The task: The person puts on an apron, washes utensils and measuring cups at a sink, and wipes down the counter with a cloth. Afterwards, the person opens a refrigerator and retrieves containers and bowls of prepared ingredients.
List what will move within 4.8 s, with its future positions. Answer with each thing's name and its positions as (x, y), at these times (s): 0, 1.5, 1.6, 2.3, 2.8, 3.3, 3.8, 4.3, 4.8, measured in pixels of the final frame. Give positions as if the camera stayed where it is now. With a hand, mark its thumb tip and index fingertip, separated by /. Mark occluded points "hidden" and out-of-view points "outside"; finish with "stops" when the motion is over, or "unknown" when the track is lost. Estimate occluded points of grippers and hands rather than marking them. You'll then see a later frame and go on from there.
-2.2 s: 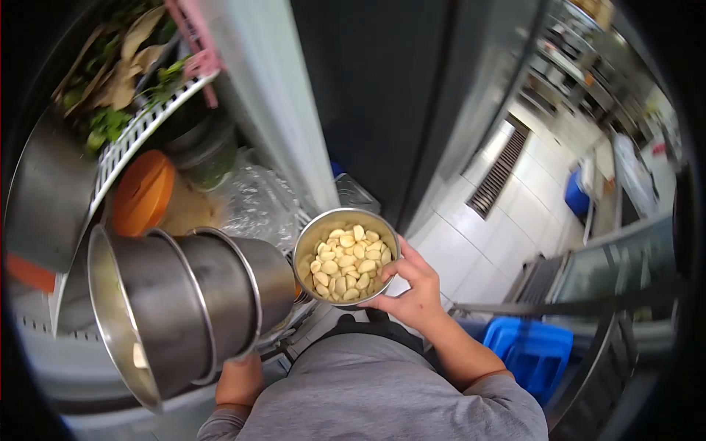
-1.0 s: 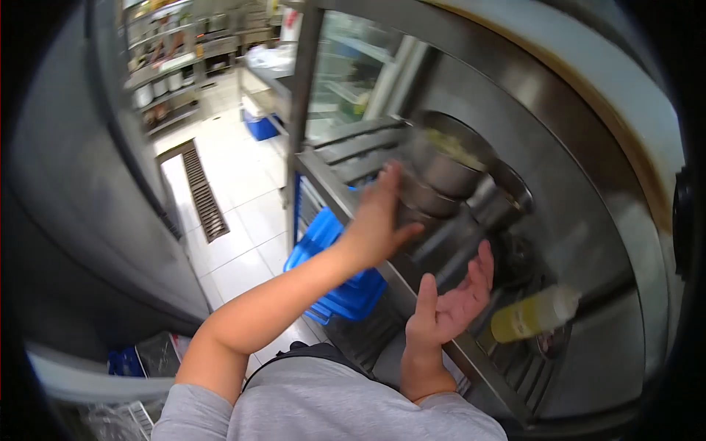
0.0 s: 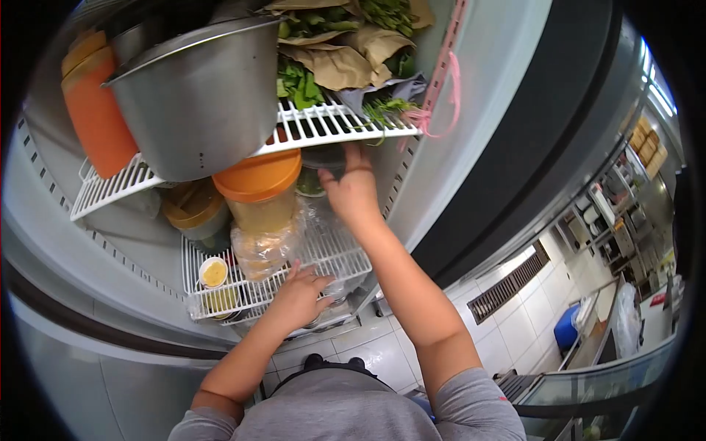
steel bowl of sliced greens: (327, 157) (549, 393) (562, 439) hidden hidden hidden hidden hidden hidden
tub with orange lid: (260, 192) (437, 328) (457, 357) (415, 344) (296, 307) hidden hidden hidden hidden
clear tub of chopped herbs: (312, 183) (312, 183) (312, 183) (312, 183) (296, 173) (269, 338) (244, 389) (356, 377) (529, 322)
small white cup of yellow paste: (214, 272) (214, 272) (214, 272) (214, 272) (214, 272) (214, 272) (210, 284) (401, 292) (505, 346)
left hand: (329, 297)/(329, 276) (412, 391)/(430, 314) (432, 408)/(463, 343) (373, 373)/(390, 325) (284, 353)/(255, 306) (267, 362)/(234, 319) (269, 375)/(230, 345) (352, 359)/(325, 315) (512, 335)/(519, 296)
right hand: (326, 172)/(343, 143) (518, 432)/(540, 431) outside (477, 307)/(488, 280) (313, 179)/(329, 170) (287, 287)/(269, 231) (220, 300)/(206, 278) (400, 310)/(402, 277) (535, 327)/(542, 322)

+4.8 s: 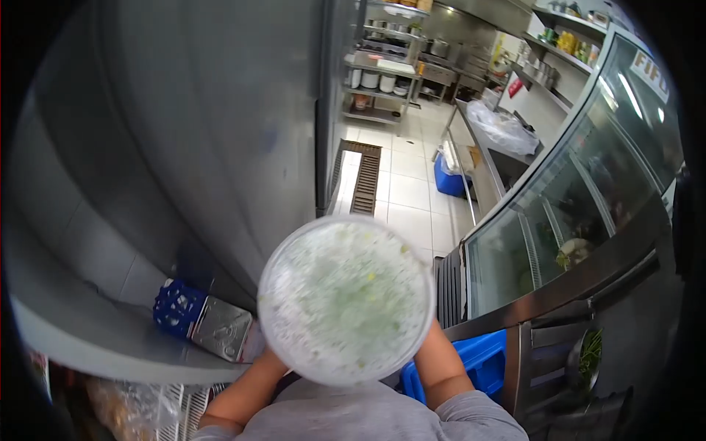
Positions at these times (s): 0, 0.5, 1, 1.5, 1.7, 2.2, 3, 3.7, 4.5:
tub with orange lid: hidden (436, 182) (412, 129) (413, 84) (407, 74) (385, 55) (311, 48) (241, 53) (162, 79)
clear tub of chopped herbs: (345, 300) (443, 153) (413, 117) (411, 77) (403, 68) (374, 49) (299, 47) (229, 54) (152, 81)
small white cup of yellow paste: (363, 322) (445, 258) (440, 194) (441, 160) (442, 151) (407, 99) (330, 75) (269, 77) hidden
left hand: (331, 340)/(300, 296) (429, 193)/(414, 157) (411, 137)/(398, 115) (413, 88)/(402, 77) (407, 78)/(396, 68) (384, 57)/(371, 52) (313, 51)/(302, 47) (243, 54)/(234, 53) (163, 80)/(157, 81)
right hand: (381, 267)/(387, 251) (437, 262)/(450, 252) (436, 197)/(444, 188) (450, 207)/(455, 207) (439, 153)/(443, 149) (407, 99)/(407, 96) (332, 75)/(329, 71) (271, 76)/(268, 74) (211, 92)/(208, 92)

